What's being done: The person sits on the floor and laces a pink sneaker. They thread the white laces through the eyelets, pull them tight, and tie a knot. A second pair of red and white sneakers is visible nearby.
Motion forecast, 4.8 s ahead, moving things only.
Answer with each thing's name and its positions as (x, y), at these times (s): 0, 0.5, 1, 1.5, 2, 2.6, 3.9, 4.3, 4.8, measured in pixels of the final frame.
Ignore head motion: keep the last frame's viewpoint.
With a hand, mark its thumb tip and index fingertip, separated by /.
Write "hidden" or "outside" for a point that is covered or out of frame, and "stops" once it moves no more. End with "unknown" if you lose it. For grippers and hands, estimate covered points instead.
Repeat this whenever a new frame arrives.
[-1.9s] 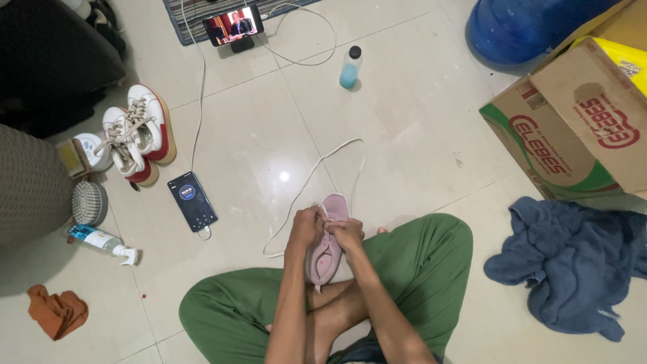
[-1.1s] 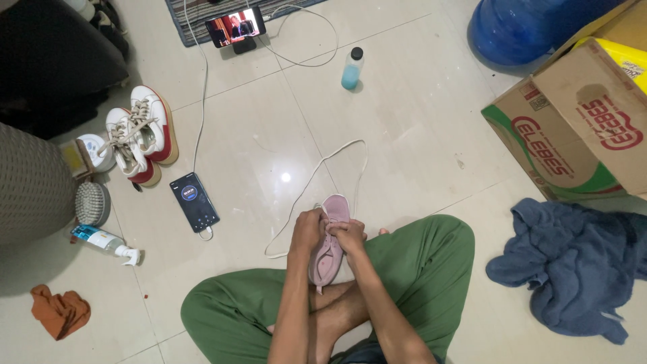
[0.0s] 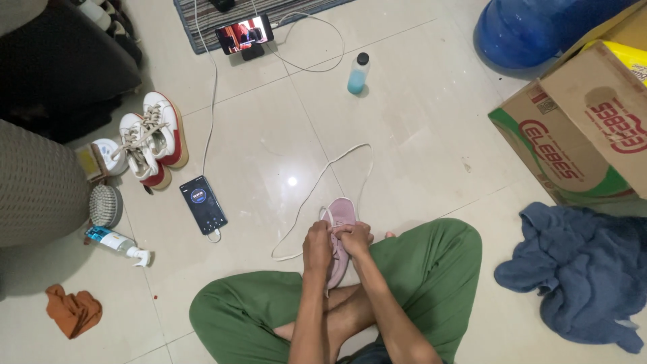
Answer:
pink sneaker: (337, 244) (335, 243) (335, 242) (333, 242) (330, 243) (319, 246) stops
left hand: (328, 231)/(327, 231) (325, 233)/(326, 231) (328, 232)/(325, 232) (328, 231)/(324, 232) (323, 227)/(321, 230) (308, 241)/(309, 243) (305, 236)/(305, 240) stops
right hand: (336, 232)/(337, 229) (337, 234)/(336, 231) (333, 232)/(333, 232) (330, 235)/(330, 233) (328, 237)/(326, 230) (315, 242)/(312, 239) (318, 234)/(312, 232) (313, 236)/(312, 231) (308, 238)/(309, 236)

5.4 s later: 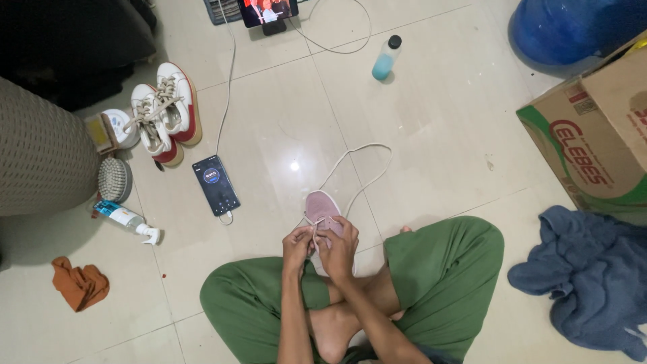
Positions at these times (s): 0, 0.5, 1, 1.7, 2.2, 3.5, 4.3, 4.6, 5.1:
left hand: (312, 231)/(314, 228) (305, 235)/(306, 232) (300, 237)/(302, 234) (310, 231)/(310, 227) (312, 231)/(313, 226) (309, 234)/(308, 233) (308, 236)/(309, 239) stops

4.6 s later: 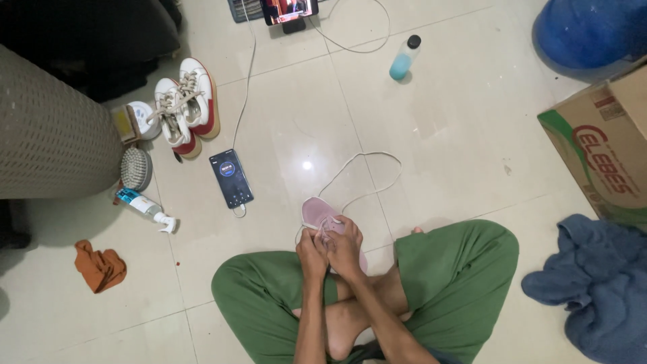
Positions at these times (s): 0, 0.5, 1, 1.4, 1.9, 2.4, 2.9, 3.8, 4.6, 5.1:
pink sneaker: (331, 237) (331, 235) (330, 236) (331, 234) (335, 237) (330, 238) (332, 233) (336, 240) (353, 230) (350, 232)
white shoelace: (360, 155) (358, 154) (358, 154) (358, 154) (359, 154) (359, 153) (360, 150) (360, 156) (332, 181) (329, 187)
left hand: (318, 233)/(318, 234) (319, 231)/(319, 234) (317, 231)/(319, 235) (318, 231)/(318, 234) (321, 230)/(322, 232) (318, 239)/(319, 240) (323, 244)/(327, 241) (313, 245)/(313, 242) (366, 248)/(370, 248) (359, 243)/(359, 244)
right hand: (326, 241)/(324, 237) (325, 235)/(326, 233) (325, 235)/(324, 233) (328, 234)/(326, 230) (330, 230)/(324, 223) (325, 236)/(323, 234) (323, 246)/(326, 238) (331, 269)/(330, 261) (373, 244)/(372, 238) (371, 245)/(373, 239)

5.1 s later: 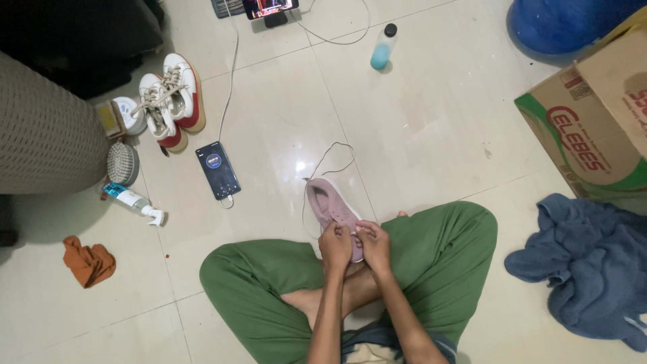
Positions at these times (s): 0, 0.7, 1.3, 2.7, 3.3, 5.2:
white shoelace: (313, 174) (312, 179) (312, 192) (285, 215) (290, 185) (298, 161)
left hand: (344, 228)/(344, 228) (338, 229)/(337, 219) (326, 245)/(325, 228) (220, 176)/(209, 176) (261, 115)/(240, 90) unknown

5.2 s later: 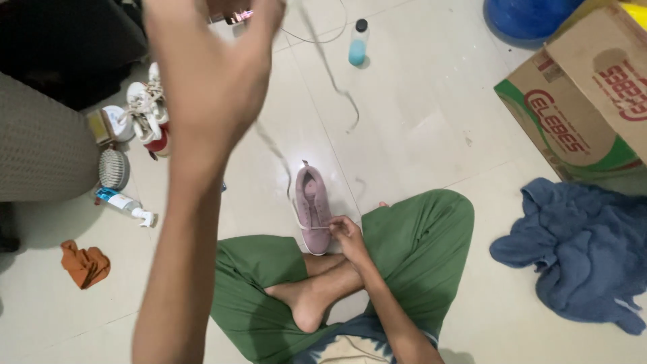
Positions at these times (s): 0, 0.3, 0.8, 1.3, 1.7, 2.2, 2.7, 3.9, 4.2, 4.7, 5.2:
pink sneaker: (312, 210) (315, 212) (314, 208) (308, 211) (301, 215) (310, 229) (300, 229) (303, 222) stops
white shoelace: (278, 157) (317, 196) (309, 196) (282, 196) (273, 201) stops
right hand: (331, 226)/(329, 222) (335, 226)/(335, 222) (324, 230)/(321, 227) (325, 237)/(319, 228) (320, 234)/(318, 231) (331, 231)/(329, 230) (325, 222)/(322, 222) (334, 221)/(329, 219) stops

